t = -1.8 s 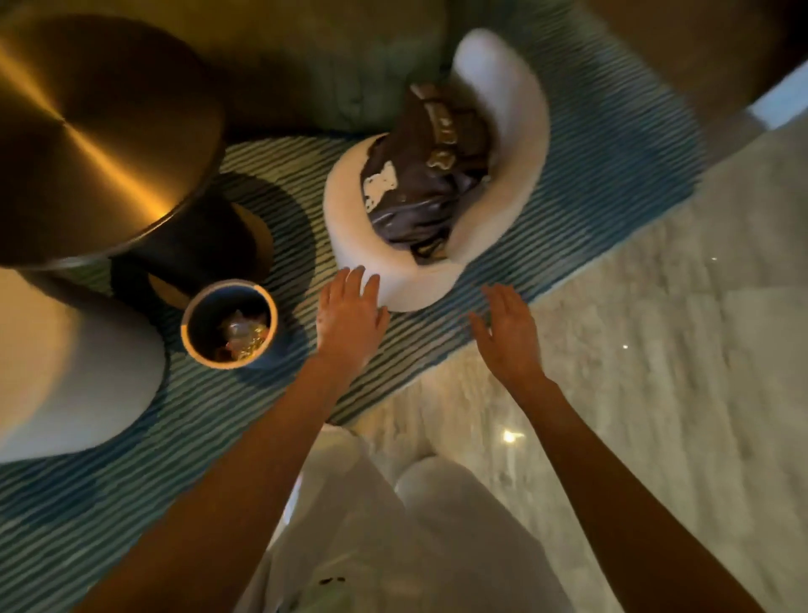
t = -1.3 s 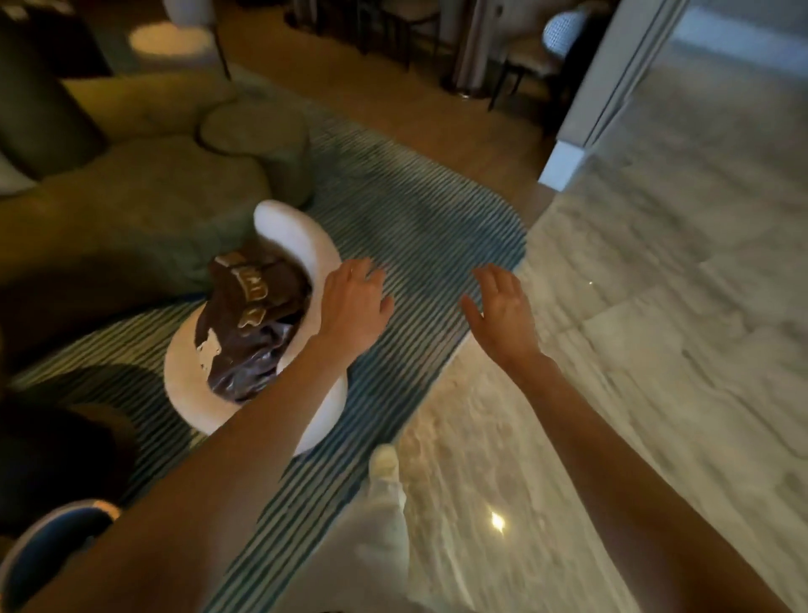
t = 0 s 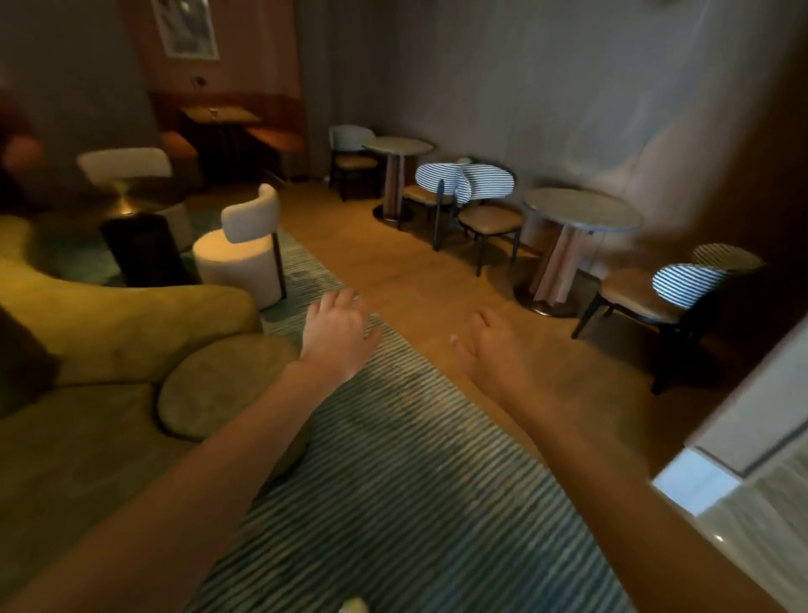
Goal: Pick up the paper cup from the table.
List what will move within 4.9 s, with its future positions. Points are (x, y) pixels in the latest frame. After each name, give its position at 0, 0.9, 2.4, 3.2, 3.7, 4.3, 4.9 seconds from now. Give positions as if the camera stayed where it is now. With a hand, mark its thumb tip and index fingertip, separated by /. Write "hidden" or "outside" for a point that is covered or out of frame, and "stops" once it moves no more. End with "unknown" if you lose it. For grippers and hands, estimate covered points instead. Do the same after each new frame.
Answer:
left hand: (379, 326)/(366, 298) (406, 165)/(398, 153) (343, 133)/(339, 130) (322, 120)/(318, 117) (307, 115)/(303, 113) (284, 109)/(280, 107) (257, 102)/(252, 100)
right hand: (454, 338)/(466, 321) (451, 164)/(455, 159) (362, 133)/(362, 130) (339, 121)/(340, 120) (321, 116)/(322, 115) (299, 110)/(299, 110) (267, 100)/(266, 99)

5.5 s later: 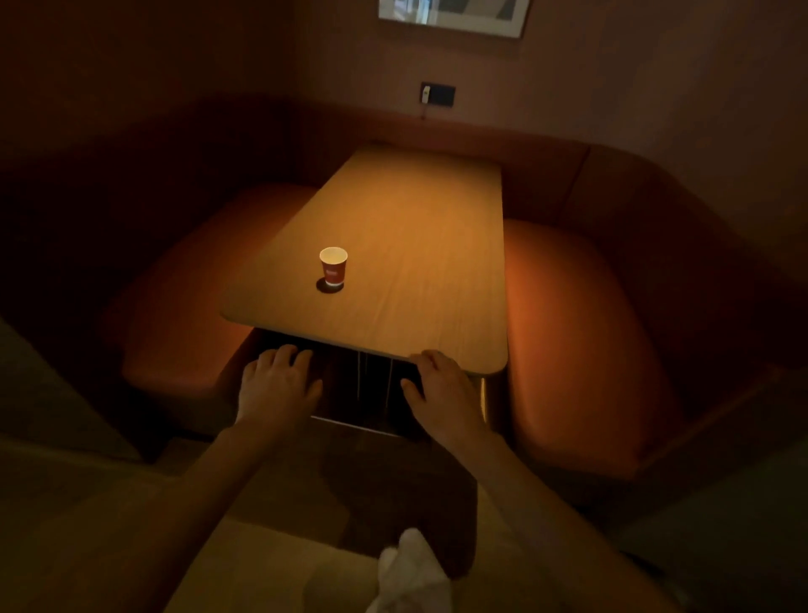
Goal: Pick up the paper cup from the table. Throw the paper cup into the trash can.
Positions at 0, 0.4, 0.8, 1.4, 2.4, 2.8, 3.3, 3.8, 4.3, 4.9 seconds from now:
red paper cup: (333, 265) (333, 265) (333, 265) (327, 254) (243, 404) outside hidden hidden hidden hidden
left hand: (320, 377)/(307, 346) (328, 283)/(313, 267) (307, 261)/(295, 253) (299, 263)/(290, 260) (238, 470)/(252, 452) outside unknown
right hand: (405, 376)/(411, 351) (387, 258)/(389, 246) (333, 247)/(349, 230) (317, 256)/(327, 236) (263, 431)/(214, 389) outside unknown

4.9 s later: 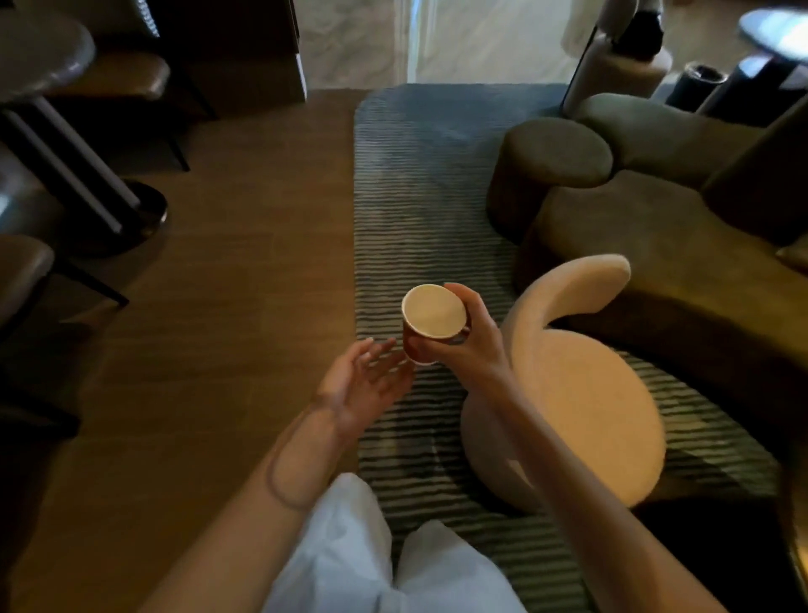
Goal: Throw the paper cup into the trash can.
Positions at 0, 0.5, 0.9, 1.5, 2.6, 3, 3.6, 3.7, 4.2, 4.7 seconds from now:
red paper cup: (433, 321) (402, 105) (421, 28) outside outside outside outside outside outside outside
left hand: (377, 344)/(400, 346) (369, 127)/(383, 135) (395, 49)/(406, 57) outside outside outside outside outside outside outside
right hand: (410, 341)/(442, 287) (386, 116)/(409, 89) (408, 36)/(426, 17) outside outside outside outside outside outside outside

